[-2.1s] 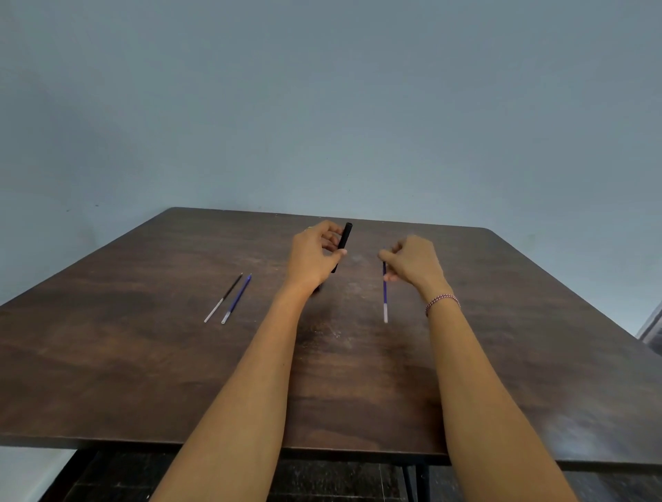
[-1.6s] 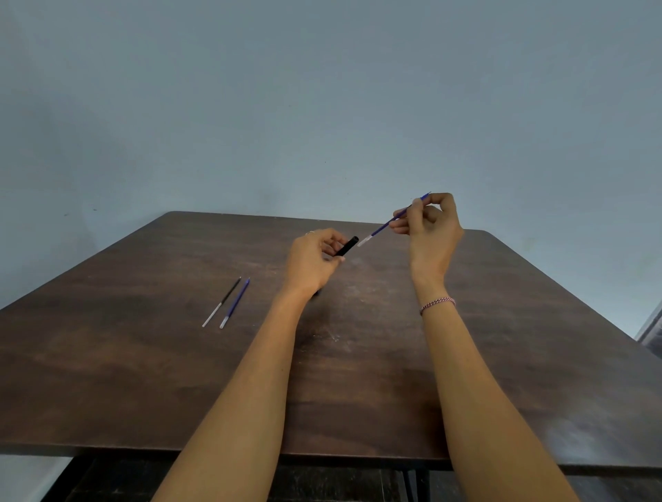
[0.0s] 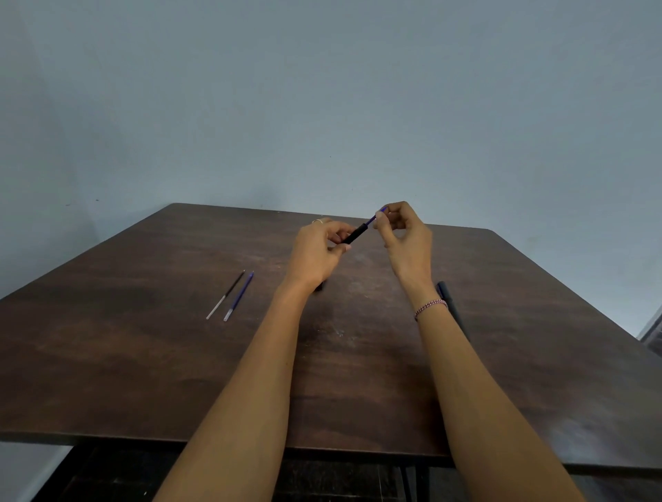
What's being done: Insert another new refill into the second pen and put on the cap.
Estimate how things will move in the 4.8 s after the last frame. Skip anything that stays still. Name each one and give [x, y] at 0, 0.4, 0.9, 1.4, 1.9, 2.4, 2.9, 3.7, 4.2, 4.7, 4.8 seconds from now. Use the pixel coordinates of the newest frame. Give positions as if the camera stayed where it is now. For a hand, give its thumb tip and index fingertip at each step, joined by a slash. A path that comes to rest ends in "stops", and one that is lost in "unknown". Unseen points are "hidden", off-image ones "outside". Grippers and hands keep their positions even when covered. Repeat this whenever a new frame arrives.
black pen barrel: [348, 240] [304, 228] [290, 222] [297, 221] [344, 243] [348, 245] [344, 245] [345, 245] stops
blue ink refill: [368, 223] [316, 207] [300, 201] [306, 199] [361, 224] [364, 226] [362, 228] hidden hidden hidden hidden
black pen grip with blue tip: hidden [298, 281] [298, 281] [323, 249] [406, 203] [391, 199] [384, 204] [369, 217] stops
left hand: [347, 247]/[355, 231] [306, 236]/[307, 220] [290, 230]/[290, 215] [296, 229]/[296, 214] [345, 251]/[350, 233] stops
right hand: [378, 213]/[380, 217] [347, 240]/[345, 241] [291, 264]/[313, 259] [318, 235]/[323, 255] [413, 199]/[400, 203] [399, 194]/[395, 199] [390, 199]/[388, 201] [369, 213]/[371, 209] [362, 217]/[364, 213] [377, 214]/[378, 194] [377, 214]/[379, 194]

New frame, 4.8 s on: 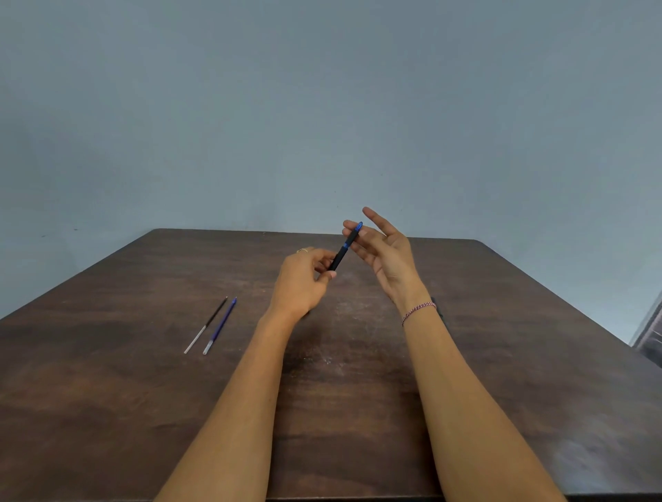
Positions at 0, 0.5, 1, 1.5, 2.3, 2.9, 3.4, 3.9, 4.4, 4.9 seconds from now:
right hand: [360, 231]/[362, 210] [360, 227]/[359, 218] [354, 231]/[352, 231] [362, 228]/[354, 222] [361, 228]/[352, 223] [359, 228]/[359, 213] [366, 226]/[365, 212] [359, 230]/[363, 213] stops

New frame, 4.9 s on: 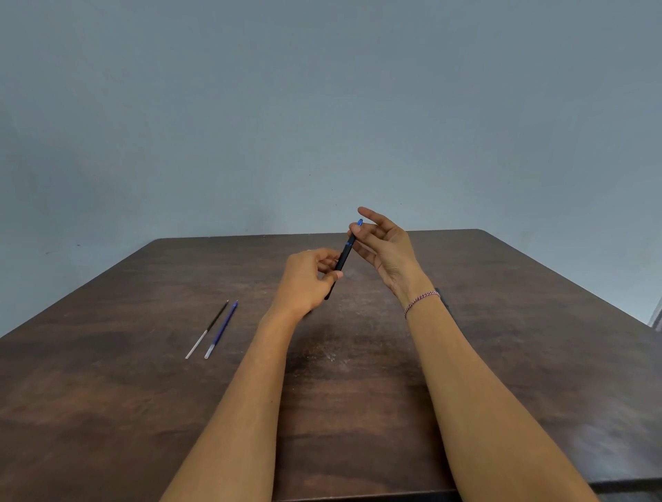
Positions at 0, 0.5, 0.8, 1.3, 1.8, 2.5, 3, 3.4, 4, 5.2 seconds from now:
black pen barrel: [338, 268] [341, 270] [337, 269] [338, 267] [338, 268] [338, 267] [335, 264] [313, 255] [303, 254] [330, 268]
black pen grip with blue tip: [355, 233] [357, 237] [353, 233] [352, 232] [353, 235] [353, 230] [349, 227] [322, 222] [305, 220] [345, 239]
black pen cap with blue clip: hidden hidden hidden hidden hidden hidden [307, 306] [307, 306] [312, 303] [372, 215]
left hand: [340, 271]/[338, 253] [342, 273]/[341, 255] [340, 271]/[338, 253] [341, 270]/[339, 252] [343, 271]/[342, 254] [342, 269]/[340, 251] [341, 268]/[337, 251] [316, 260]/[309, 246] [308, 258]/[299, 245] [332, 278]/[330, 262]
right hand: [353, 229]/[356, 211] [350, 232]/[356, 216] [359, 225]/[350, 216] [361, 221]/[349, 217] [358, 222]/[350, 217] [361, 221]/[348, 213] [346, 225]/[340, 220] [343, 225]/[334, 232] [296, 297]/[307, 295] [374, 211]/[388, 207]

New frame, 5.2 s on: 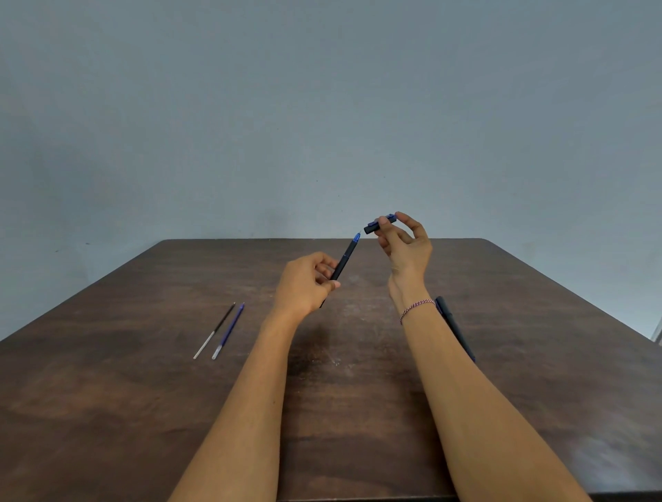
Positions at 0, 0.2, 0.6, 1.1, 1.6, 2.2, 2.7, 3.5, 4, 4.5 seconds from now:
black pen barrel: [336, 274] [336, 275] [335, 271] [334, 273] [355, 274] [371, 288] [377, 288] [435, 322] [447, 335] [452, 340]
black pen cap with blue clip: [380, 224] [372, 225] [353, 235] [349, 232] [373, 235] [376, 253] [378, 251] [420, 289] [433, 304] [437, 310]
left hand: [338, 284]/[336, 268] [338, 283]/[336, 267] [337, 279]/[334, 264] [344, 274]/[333, 261] [357, 303]/[354, 267] [379, 317]/[370, 277] [389, 313]/[376, 275] [458, 347]/[413, 263] [474, 356]/[426, 270] [477, 358]/[428, 267]
right hand: [381, 220]/[395, 216] [371, 223]/[384, 218] [350, 234]/[363, 220] [332, 250]/[354, 220] [360, 247]/[375, 224] [356, 265]/[375, 244] [363, 250]/[374, 242] [429, 251]/[423, 275] [438, 258]/[428, 290] [435, 267]/[432, 298]

